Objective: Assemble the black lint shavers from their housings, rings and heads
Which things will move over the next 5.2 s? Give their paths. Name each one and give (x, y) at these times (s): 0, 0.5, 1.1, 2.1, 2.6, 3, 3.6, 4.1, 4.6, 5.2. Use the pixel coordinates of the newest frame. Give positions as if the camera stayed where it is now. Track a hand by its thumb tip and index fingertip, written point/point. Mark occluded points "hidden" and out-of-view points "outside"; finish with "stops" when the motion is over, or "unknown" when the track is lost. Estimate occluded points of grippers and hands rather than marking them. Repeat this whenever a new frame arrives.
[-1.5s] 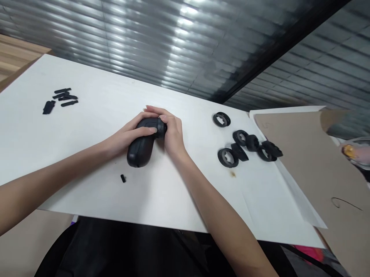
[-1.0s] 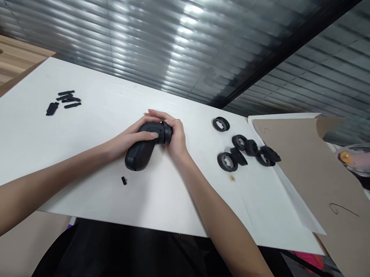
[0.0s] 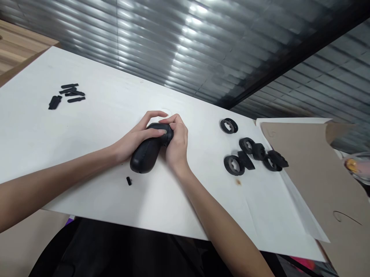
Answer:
black lint shaver body: (149, 146) (145, 146) (144, 143) (144, 129) (144, 120) (143, 120) (145, 121) (137, 105) (158, 117) (165, 137)
black shaver head ring with mesh: (169, 135) (167, 135) (164, 136) (167, 118) (168, 114) (167, 115) (168, 118) (134, 84) (148, 121) (164, 154)
translucent dark lint container: hidden hidden hidden hidden hidden hidden hidden (151, 119) (171, 113) (179, 133)
left hand: (164, 131)/(167, 120) (164, 125)/(163, 114) (163, 122)/(169, 126) (157, 112)/(155, 105) (159, 123)/(153, 105) (157, 120)/(152, 105) (157, 127)/(152, 105) (145, 104)/(133, 91) (155, 137)/(158, 100) (174, 158)/(169, 130)
right hand: (171, 120)/(162, 127) (172, 124)/(164, 127) (167, 126)/(153, 125) (168, 118)/(165, 107) (165, 118)/(162, 111) (162, 120)/(162, 109) (170, 115)/(161, 117) (166, 111)/(155, 119) (167, 110)/(172, 106) (183, 108)/(177, 120)

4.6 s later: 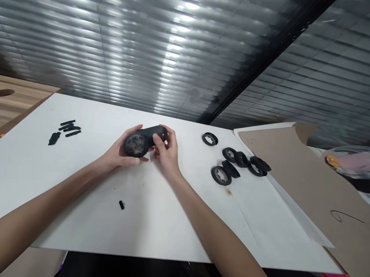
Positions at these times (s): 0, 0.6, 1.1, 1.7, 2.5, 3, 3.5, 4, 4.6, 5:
black lint shaver body: (145, 140) (154, 157) (151, 159) (138, 136) (138, 137) (138, 137) (138, 139) (141, 144) (137, 145) (137, 148)
black shaver head ring with mesh: (136, 145) (155, 173) (154, 173) (133, 144) (131, 143) (131, 143) (130, 142) (131, 146) (125, 139) (127, 140)
translucent dark lint container: (157, 135) (165, 152) (164, 154) (180, 156) (174, 144) (164, 137) (163, 139) (156, 142) (154, 145) (153, 147)
left hand: (142, 159)/(143, 126) (163, 176)/(158, 150) (158, 174)/(157, 148) (141, 140)/(140, 134) (141, 139)/(138, 135) (140, 138)/(138, 135) (138, 137)/(141, 140) (139, 142)/(140, 149) (124, 121)/(140, 151) (121, 120)/(138, 159)
right hand: (151, 133)/(157, 128) (164, 131)/(162, 140) (171, 128)/(164, 141) (201, 127)/(183, 146) (177, 125)/(173, 138) (169, 135)/(171, 134) (162, 134)/(167, 125) (149, 139)/(155, 136) (141, 151)/(151, 137) (140, 153)/(147, 139)

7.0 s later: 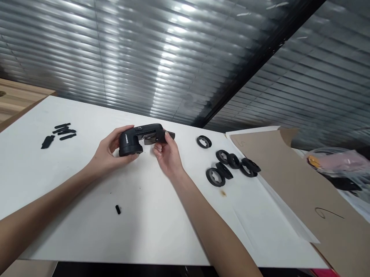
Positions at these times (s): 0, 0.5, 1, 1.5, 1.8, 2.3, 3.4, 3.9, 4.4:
black lint shaver body: (138, 135) (139, 142) (142, 149) (141, 151) (142, 150) (138, 140) (135, 145) stops
black shaver head ring with mesh: (129, 152) (131, 157) (135, 169) (134, 172) (134, 170) (118, 147) stops
translucent dark lint container: (159, 138) (152, 144) (155, 150) (155, 152) (156, 151) (150, 151) hidden hidden hidden
left hand: (139, 155)/(134, 128) (140, 159)/(136, 134) (138, 166)/(144, 137) (138, 170)/(144, 138) (140, 170)/(144, 138) (140, 151)/(132, 128) (141, 148)/(138, 139) stops
right hand: (165, 130)/(161, 134) (154, 136)/(155, 127) (147, 145)/(154, 130) (144, 151)/(155, 137) (144, 149)/(155, 136) (144, 146)/(158, 138) (143, 151)/(137, 136) stops

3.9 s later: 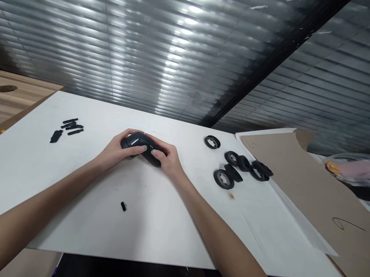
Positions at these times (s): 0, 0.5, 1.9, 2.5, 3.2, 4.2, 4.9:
left hand: (148, 147)/(145, 136) (148, 146)/(145, 137) (147, 147)/(143, 136) (148, 152)/(144, 135) (149, 153)/(142, 131) stops

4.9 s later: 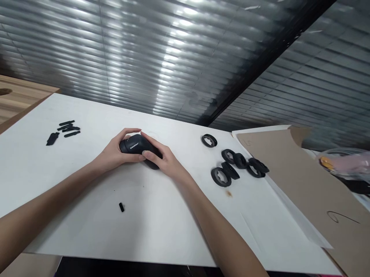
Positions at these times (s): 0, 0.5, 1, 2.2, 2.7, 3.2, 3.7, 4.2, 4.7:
black lint shaver body: (140, 145) (135, 134) (142, 146) stops
black shaver head ring with mesh: (123, 146) (114, 139) hidden hidden hidden hidden hidden hidden hidden
black battery cover: hidden (152, 141) (156, 140) (161, 144) (163, 143) (167, 141) (175, 139) stops
left hand: (146, 156)/(141, 131) (138, 143)/(132, 121) (143, 159)/(143, 141) stops
right hand: (142, 150)/(138, 132) (161, 132)/(149, 145) (160, 133)/(153, 135) (151, 138)/(158, 144) (152, 137)/(157, 141) (158, 133)/(162, 139) (168, 129)/(172, 137) (169, 129)/(173, 137) (167, 132)/(174, 137)

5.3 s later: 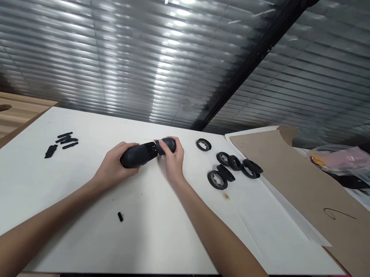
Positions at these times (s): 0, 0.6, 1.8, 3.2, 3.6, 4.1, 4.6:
black battery cover: (166, 145) (163, 145) (156, 144) (163, 148) (163, 149) (157, 152) (159, 156)
left hand: (136, 164)/(140, 149) (136, 163)/(140, 148) (137, 160)/(138, 146) (142, 164)/(139, 147) (142, 165)/(141, 148) (144, 165)/(143, 150) (146, 170)/(146, 153)
right hand: (159, 139)/(164, 141) (158, 140)/(160, 143) (159, 140)/(154, 142) (164, 136)/(161, 139) (163, 137)/(160, 142) (157, 140)/(153, 142) (154, 148)/(148, 144)

